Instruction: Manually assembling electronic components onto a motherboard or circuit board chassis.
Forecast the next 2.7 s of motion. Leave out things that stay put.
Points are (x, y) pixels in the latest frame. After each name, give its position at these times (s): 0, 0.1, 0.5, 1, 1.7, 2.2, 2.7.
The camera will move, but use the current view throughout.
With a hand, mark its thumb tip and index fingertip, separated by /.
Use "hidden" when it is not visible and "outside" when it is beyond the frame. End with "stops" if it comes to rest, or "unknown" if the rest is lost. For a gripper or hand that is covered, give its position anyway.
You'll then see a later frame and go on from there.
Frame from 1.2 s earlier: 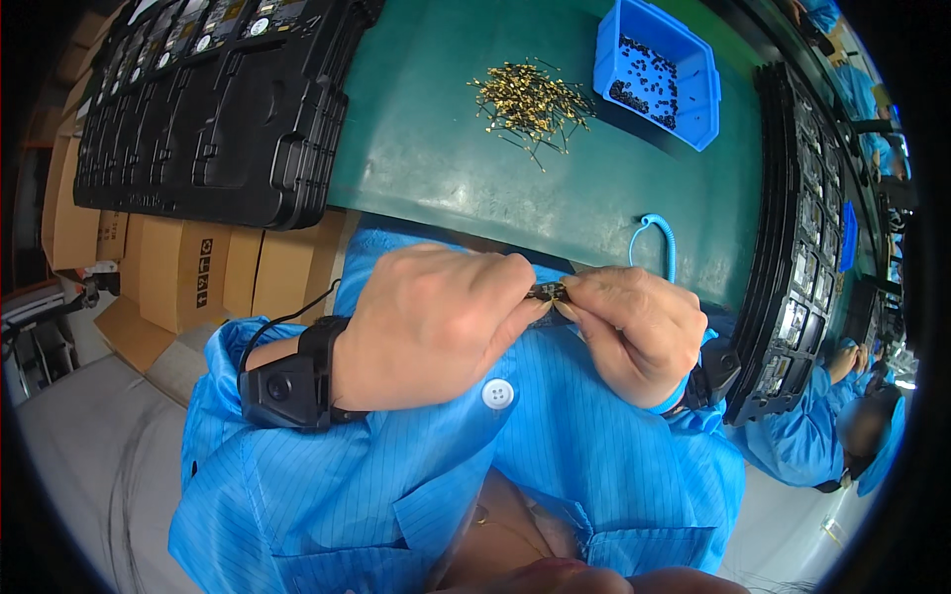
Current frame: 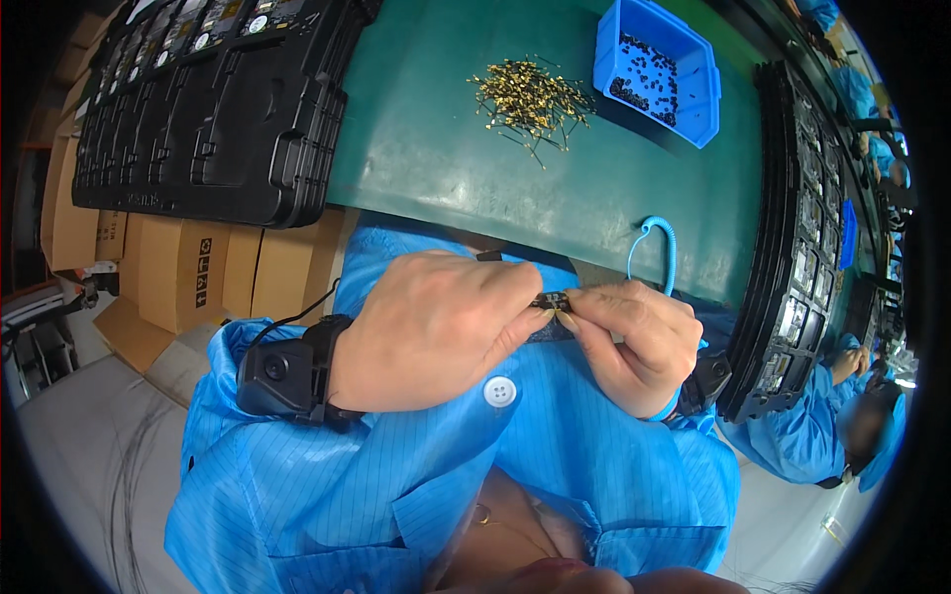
dark circuit board: (550, 313) (552, 314) (551, 315) (534, 306) (535, 305) (534, 291) (443, 263)
left hand: (530, 319)/(506, 308) (533, 321)/(508, 307) (532, 319)/(509, 309) (534, 292)/(502, 283) (530, 288)/(507, 279) (534, 271)/(492, 262) (509, 218)/(522, 260)
right hand: (563, 317)/(575, 302) (563, 317)/(575, 302) (565, 320)/(574, 301) (559, 283)/(555, 276) (555, 271)/(546, 271) (548, 268)/(536, 264) (539, 225)/(541, 180)

